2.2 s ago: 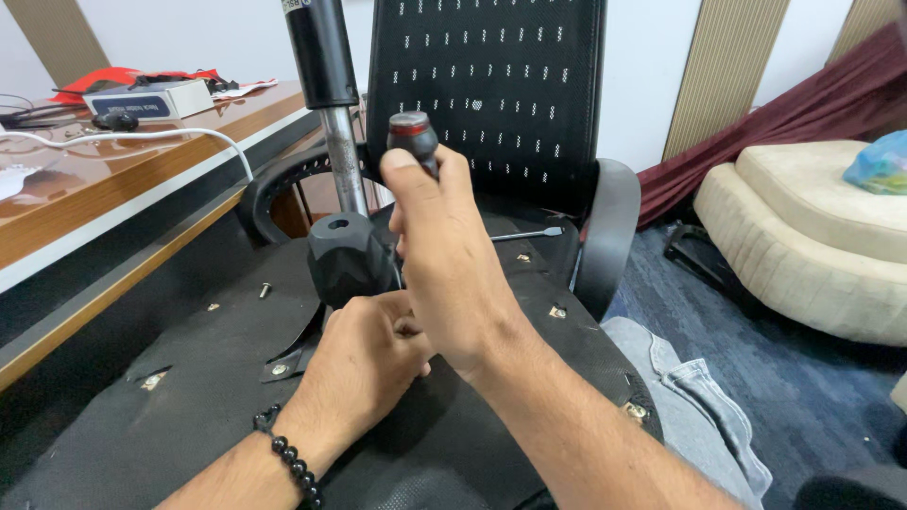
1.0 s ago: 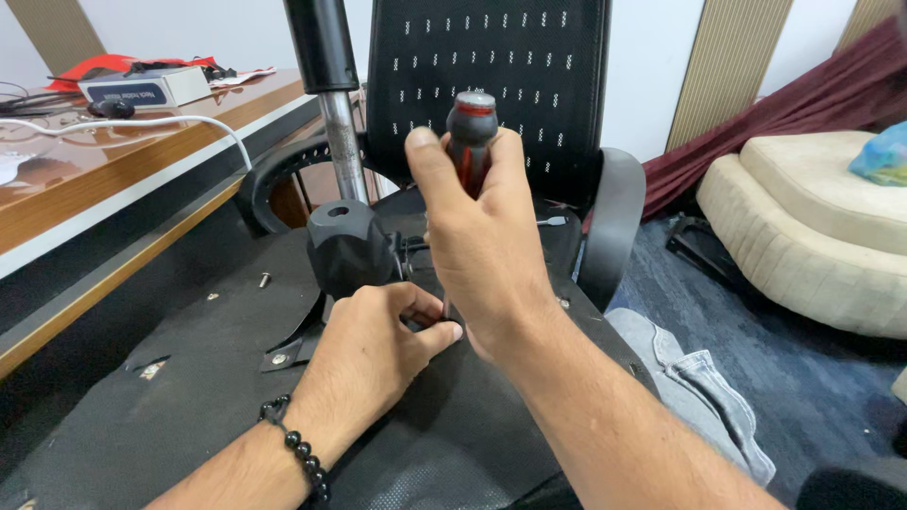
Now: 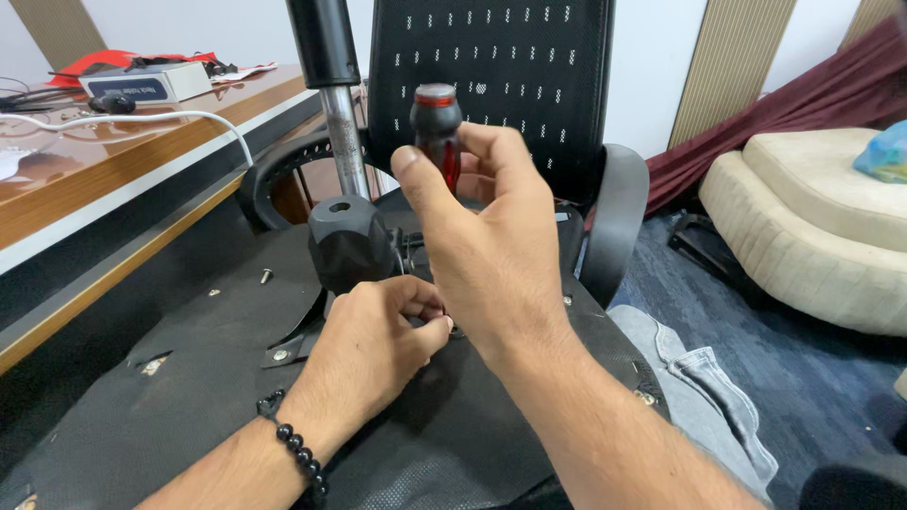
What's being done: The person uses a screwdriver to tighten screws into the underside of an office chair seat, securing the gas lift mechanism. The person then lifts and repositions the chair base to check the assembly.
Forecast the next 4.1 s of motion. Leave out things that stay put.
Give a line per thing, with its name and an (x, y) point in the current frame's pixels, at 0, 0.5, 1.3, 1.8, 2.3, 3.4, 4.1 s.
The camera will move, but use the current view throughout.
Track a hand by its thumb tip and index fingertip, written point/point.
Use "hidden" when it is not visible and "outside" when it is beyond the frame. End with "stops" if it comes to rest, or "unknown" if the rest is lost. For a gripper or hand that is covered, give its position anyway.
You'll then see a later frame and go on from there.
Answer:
red and black screwdriver: (444, 163) (454, 144) (447, 175) (448, 145) (462, 155) (504, 156) (458, 164)
left hand: (451, 322)/(440, 308) (456, 307)/(441, 318) (458, 307)/(442, 315) (458, 294)/(442, 299) (457, 303)/(452, 307) (447, 328)/(437, 304) (460, 310)/(444, 305)
right hand: (409, 158)/(437, 145) (440, 144)/(434, 150) (467, 135)/(427, 153) (407, 133)/(438, 157) (499, 110)/(430, 148) (486, 138)/(457, 192) (418, 172)/(463, 180)

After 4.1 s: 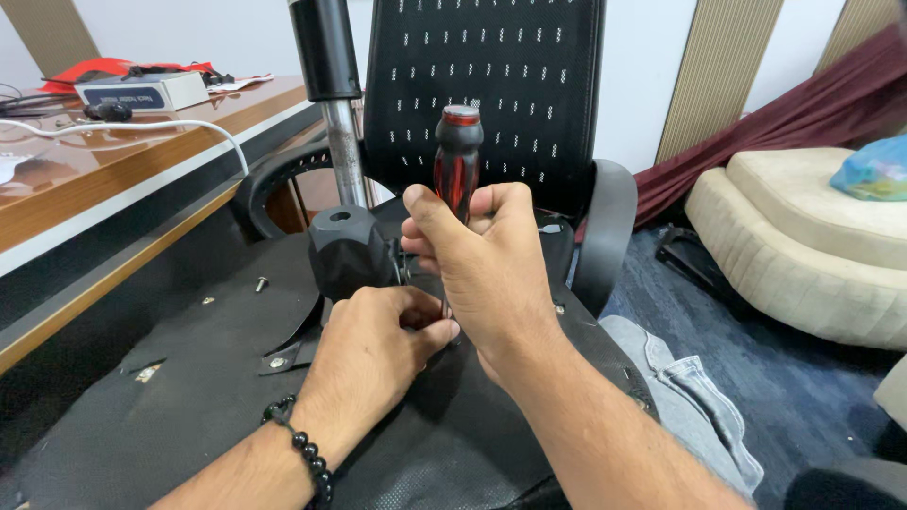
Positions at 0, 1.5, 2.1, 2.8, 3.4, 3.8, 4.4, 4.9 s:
red and black screwdriver: (455, 184) (479, 197) (432, 204) (484, 200) (440, 194) (476, 188) (447, 198) (432, 195)
left hand: (455, 324)/(439, 319) (453, 321)/(439, 326) (451, 318)/(442, 336) (459, 316)/(450, 324) (448, 315)/(438, 325) (458, 304)/(447, 319) (452, 314)/(445, 314) (451, 315)/(445, 329)
right hand: (417, 191)/(460, 199) (427, 189)/(441, 197) (391, 224)/(432, 220) (427, 226)/(473, 241) (417, 232)/(441, 235) (451, 222)/(435, 235) (434, 248)/(436, 250) (444, 247)/(422, 236)

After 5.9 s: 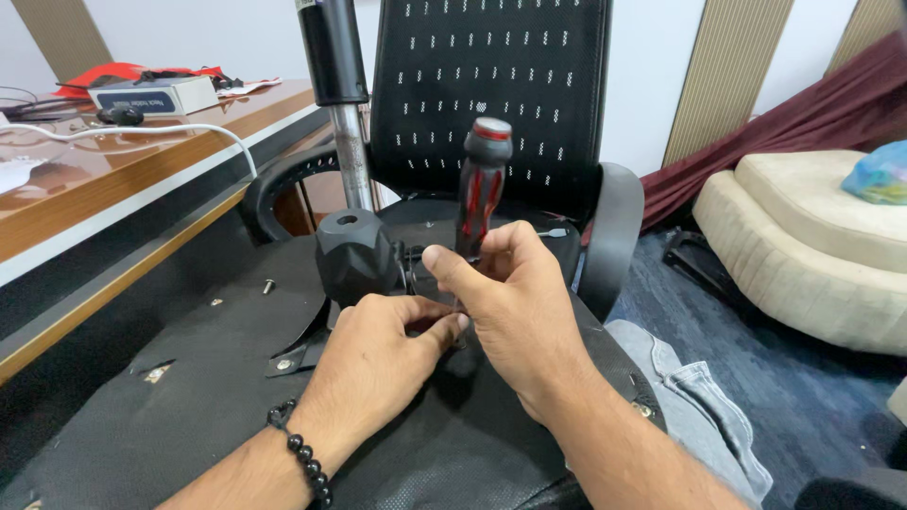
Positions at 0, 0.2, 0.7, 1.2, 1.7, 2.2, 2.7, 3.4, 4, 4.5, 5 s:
red and black screwdriver: (479, 204) (502, 204) (494, 195) (485, 228) (500, 206) (520, 205) (501, 202) (483, 197) (442, 201) (458, 208) (489, 196)
right hand: (439, 251)/(461, 255) (465, 245)/(466, 232) (461, 246)/(473, 251) (425, 252)/(486, 263) (451, 230)/(471, 248) (467, 227)/(479, 244) (458, 238)/(492, 256) (464, 231)/(473, 233) (437, 252)/(434, 240) (440, 252)/(461, 244) (459, 241)/(456, 239)

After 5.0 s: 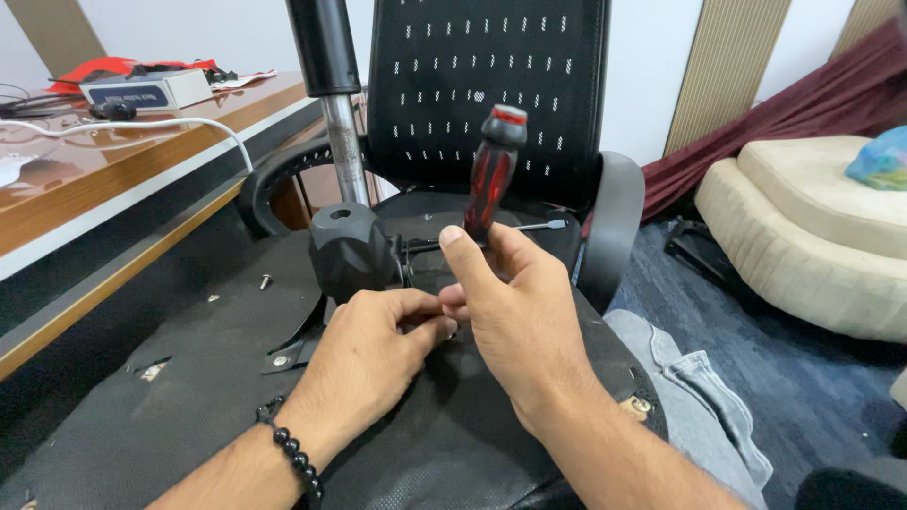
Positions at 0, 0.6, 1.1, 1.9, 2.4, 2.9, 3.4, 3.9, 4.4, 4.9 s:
red and black screwdriver: (488, 188) (474, 183) (448, 192) (461, 193) (457, 189) (445, 191) (496, 198) (427, 188) (436, 198) (432, 190)
left hand: (452, 322)/(450, 307) (438, 327)/(442, 323) (458, 325)/(441, 332) (456, 320)/(437, 332) (452, 319)/(435, 324) (454, 327)/(438, 329) (456, 321)/(446, 318) (446, 309)/(440, 330) (436, 327)/(436, 328) (442, 326)/(430, 331)
right hand: (456, 235)/(454, 232) (459, 228)/(446, 228) (442, 243)/(459, 222) (444, 244)/(459, 249) (441, 243)/(463, 232) (429, 241)/(448, 235) (453, 225)/(479, 233) (423, 242)/(434, 220) (421, 251)/(425, 233) (414, 253)/(446, 225)

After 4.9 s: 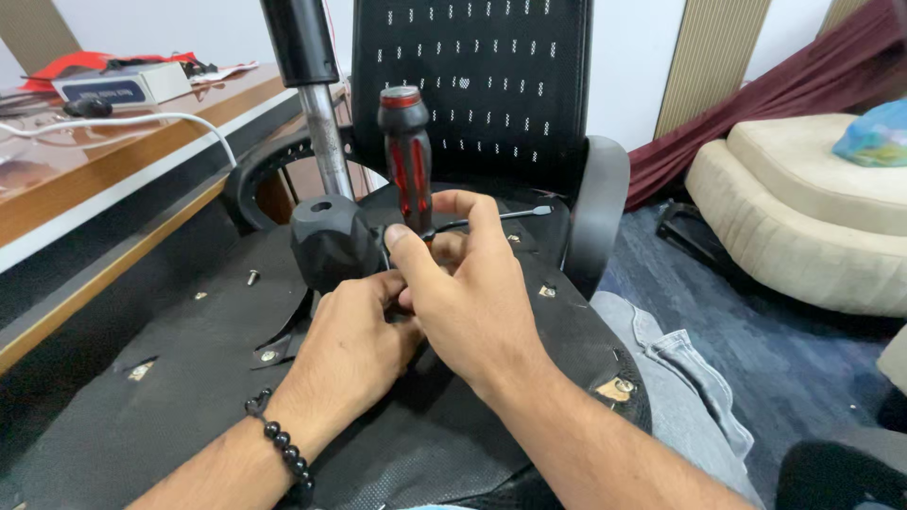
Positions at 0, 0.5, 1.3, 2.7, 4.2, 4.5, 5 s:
red and black screwdriver: (411, 177) (390, 183) (398, 184) (436, 175) (408, 188) (425, 175) (437, 181)
left hand: (428, 316)/(416, 322) (434, 314)/(426, 297) (433, 308)/(431, 311) (441, 299)/(424, 308) (442, 312)/(433, 288) (440, 314)/(432, 301) (442, 301)/(426, 316)
right hand: (394, 243)/(428, 213) (407, 252)/(403, 234) (403, 270)/(411, 274) (423, 255)/(426, 253) (410, 268)/(411, 263) (425, 258)/(426, 216) (412, 255)/(426, 257)

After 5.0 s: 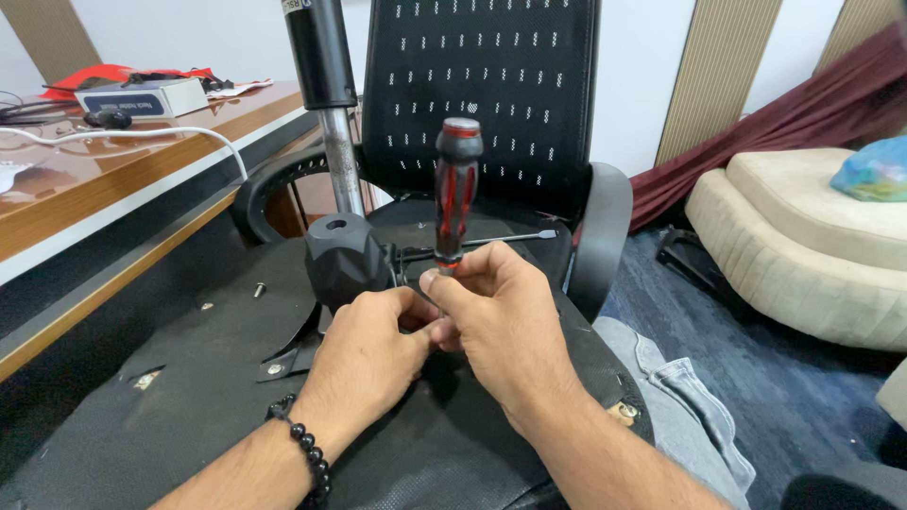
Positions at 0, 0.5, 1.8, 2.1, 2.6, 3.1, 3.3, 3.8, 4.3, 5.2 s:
red and black screwdriver: (453, 205) (393, 210) (419, 199) (441, 201) (442, 193) (447, 189) (476, 187) (490, 197) (418, 194) (476, 191)
left hand: (453, 320)/(436, 334) (450, 316)/(438, 325) (446, 315)/(438, 319) (449, 320)/(434, 333) (449, 317)/(443, 328) (438, 314)/(437, 319) (440, 315)/(436, 325) (444, 325)/(441, 324) (451, 335)/(436, 325) (446, 323)/(447, 315)
right hand: (428, 275)/(440, 277) (418, 287)/(424, 261) (424, 281)/(429, 280) (430, 285)/(434, 289) (433, 281)/(423, 282) (435, 275)/(432, 280) (452, 263)/(442, 273) (449, 269)/(442, 287) (427, 285)/(423, 286) (438, 277)/(433, 288)

